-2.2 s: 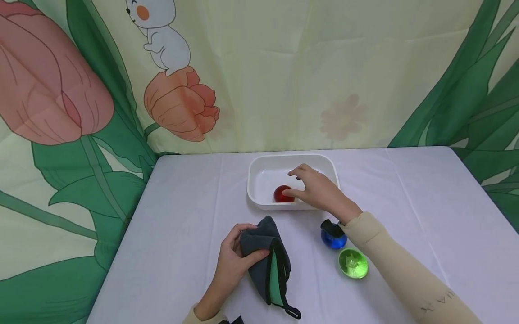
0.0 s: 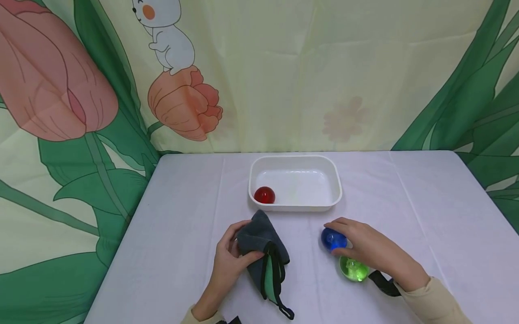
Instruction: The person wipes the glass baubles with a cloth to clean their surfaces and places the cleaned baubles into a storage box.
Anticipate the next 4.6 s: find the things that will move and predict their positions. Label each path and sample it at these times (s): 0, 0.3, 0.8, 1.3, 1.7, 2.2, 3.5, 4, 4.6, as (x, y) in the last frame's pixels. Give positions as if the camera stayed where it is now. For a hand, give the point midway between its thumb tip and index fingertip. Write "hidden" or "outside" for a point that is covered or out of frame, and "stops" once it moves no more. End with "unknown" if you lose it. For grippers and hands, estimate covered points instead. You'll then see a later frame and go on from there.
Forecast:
blue glass bauble: (334, 238) (334, 238) (328, 226) (315, 226) (303, 228) (298, 225) (292, 225) stops
gray and green cloth: (264, 252) (265, 252) (265, 248) (272, 244) (279, 243) (287, 241) stops
left hand: (260, 237) (261, 236) (261, 235) (270, 229) (277, 227) (287, 227) stops
right hand: (332, 243) (332, 241) (327, 229) (314, 229) (304, 232) (302, 225) (303, 226) (303, 232) (305, 228)

